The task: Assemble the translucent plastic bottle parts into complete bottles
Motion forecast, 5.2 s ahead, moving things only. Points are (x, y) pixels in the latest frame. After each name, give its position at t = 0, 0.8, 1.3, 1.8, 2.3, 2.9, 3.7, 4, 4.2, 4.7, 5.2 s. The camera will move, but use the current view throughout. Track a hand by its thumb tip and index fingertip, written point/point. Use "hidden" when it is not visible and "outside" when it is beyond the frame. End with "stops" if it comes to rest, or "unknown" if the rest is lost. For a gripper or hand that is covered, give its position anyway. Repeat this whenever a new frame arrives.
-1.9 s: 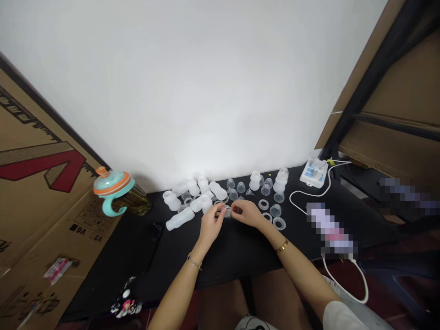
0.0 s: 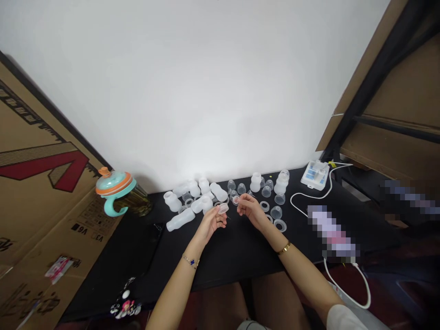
clear bottle nipple: (236, 201) (237, 198) (237, 198) (236, 199) (239, 200) (231, 209) stops
left hand: (219, 206)/(224, 211) (228, 214)/(226, 204) (230, 214)/(225, 204) (231, 215)/(226, 204) (230, 215)/(225, 204) (231, 215)/(227, 203) (232, 217)/(228, 204) stops
right hand: (238, 201)/(241, 201) (239, 198)/(242, 199) (238, 199)/(239, 196) (238, 200)/(240, 195) (239, 197)/(238, 198) (230, 209)/(229, 207) stops

